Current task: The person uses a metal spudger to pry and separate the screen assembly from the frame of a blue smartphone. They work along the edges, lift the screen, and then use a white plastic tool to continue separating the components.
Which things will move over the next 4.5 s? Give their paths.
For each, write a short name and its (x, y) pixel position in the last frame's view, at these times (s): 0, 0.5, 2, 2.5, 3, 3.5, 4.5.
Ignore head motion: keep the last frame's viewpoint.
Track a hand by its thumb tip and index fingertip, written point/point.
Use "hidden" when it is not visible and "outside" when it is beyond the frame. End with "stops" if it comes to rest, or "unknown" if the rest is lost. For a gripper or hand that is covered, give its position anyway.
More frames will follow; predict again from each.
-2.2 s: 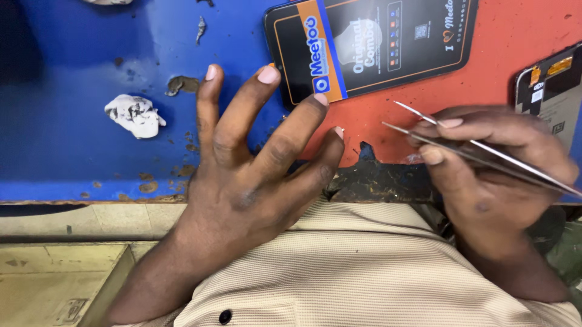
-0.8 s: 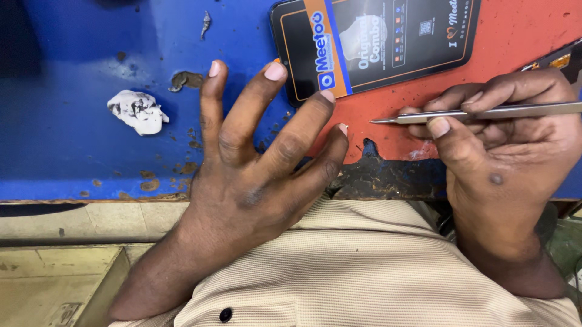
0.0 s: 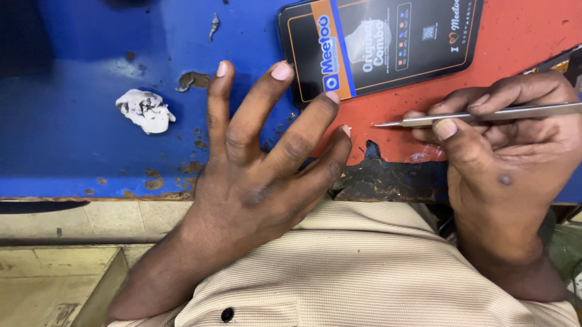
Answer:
metal tweezers: (489, 115) (488, 113) (468, 116) (470, 122) (468, 126) (467, 126) (471, 133)
right hand: (444, 111)/(486, 107) (440, 111)/(484, 105) (418, 118)/(461, 110) (422, 124)/(464, 115) (416, 133)/(459, 117) (415, 132)/(458, 116) (425, 136)/(466, 123)

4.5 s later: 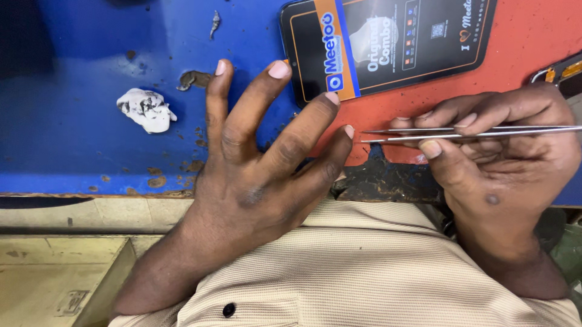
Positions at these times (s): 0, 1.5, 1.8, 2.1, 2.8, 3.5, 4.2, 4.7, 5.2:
metal tweezers: (478, 133) (471, 134) (471, 133) (471, 135) (471, 135) (481, 130) (481, 95) stops
right hand: (430, 136)/(474, 122) (421, 131)/(449, 123) (418, 135)/(449, 122) (418, 134)/(447, 123) (423, 136)/(448, 123) (436, 125)/(477, 114) (429, 99)/(478, 85) (425, 101)/(474, 79) (427, 101)/(474, 79)

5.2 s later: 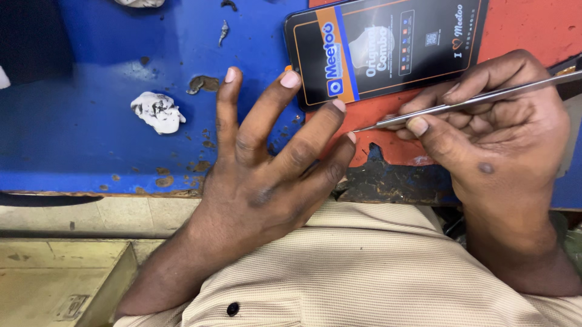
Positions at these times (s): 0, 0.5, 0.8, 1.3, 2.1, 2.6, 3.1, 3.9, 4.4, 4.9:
blue smartphone with printed screen film: (386, 47) (386, 47) (386, 47) (382, 53) (381, 83) (375, 88) (372, 92) (375, 99) stops
metal tweezers: (468, 103) (475, 98) (505, 93) outside (561, 178) (537, 208) (468, 231) (461, 229) (464, 221) (463, 220)
left hand: (339, 170)/(341, 148) (337, 171)/(340, 153) (321, 153)/(328, 112) (347, 104)/outside (322, 121)/(339, 79) (321, 136)/(308, 122) (327, 146)/(315, 125) (328, 147)/(325, 117) (332, 155)/(330, 116) (329, 153)/(330, 110)
right hand: (421, 110)/(464, 89) (433, 103)/(474, 93) (468, 101)/(504, 97) (538, 111)/outside (522, 145)/outside (457, 190)/(511, 186) (422, 192)/(469, 223) (431, 218)/(440, 224) (427, 210)/(446, 214) (424, 211)/(428, 213)

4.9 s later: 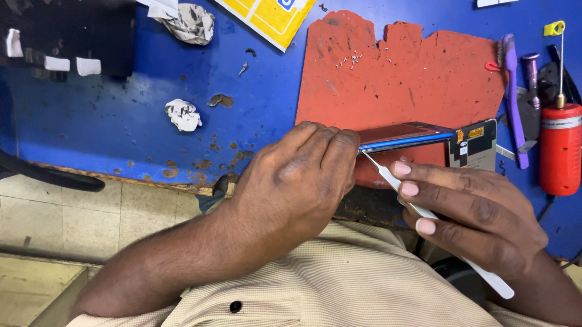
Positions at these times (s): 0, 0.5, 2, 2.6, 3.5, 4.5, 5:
blue smartphone with printed screen film: (377, 141) (376, 141) (378, 141) (378, 140) (380, 141) (389, 153) (389, 154)
metal tweezers: (436, 222) (433, 223) (463, 187) (464, 190) (494, 208) (431, 182) (439, 185)
left hand: (343, 175)/(348, 143) (341, 175)/(346, 144) (347, 172)/(347, 152) (347, 172)/(349, 142) (353, 167)/(359, 142) (360, 171)/(369, 132) (354, 165)/(365, 145)
right hand: (407, 221)/(415, 214) (413, 226)/(417, 218) (423, 180)/(473, 175) (422, 179)/(468, 182) (448, 182)/(468, 170) (389, 166)/(399, 142) (392, 157)/(399, 146)

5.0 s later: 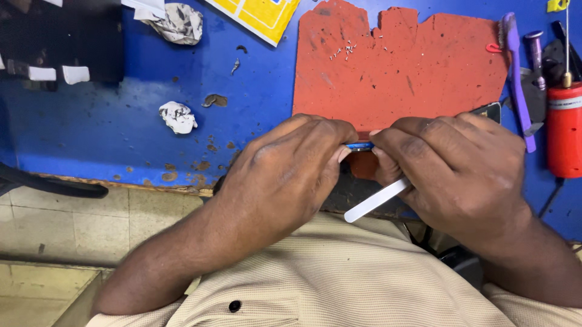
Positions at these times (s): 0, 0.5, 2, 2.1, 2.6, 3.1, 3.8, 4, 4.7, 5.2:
metal tweezers: (427, 173) (428, 173) (475, 192) (469, 194) (467, 193) (468, 191) (467, 199) stops
right hand: (379, 146)/(385, 133) (376, 145)/(384, 133) (406, 171)/(434, 176) (397, 170)/(423, 175) (392, 166)/(423, 171) (395, 165)/(428, 170) (391, 175)/(427, 166) stops

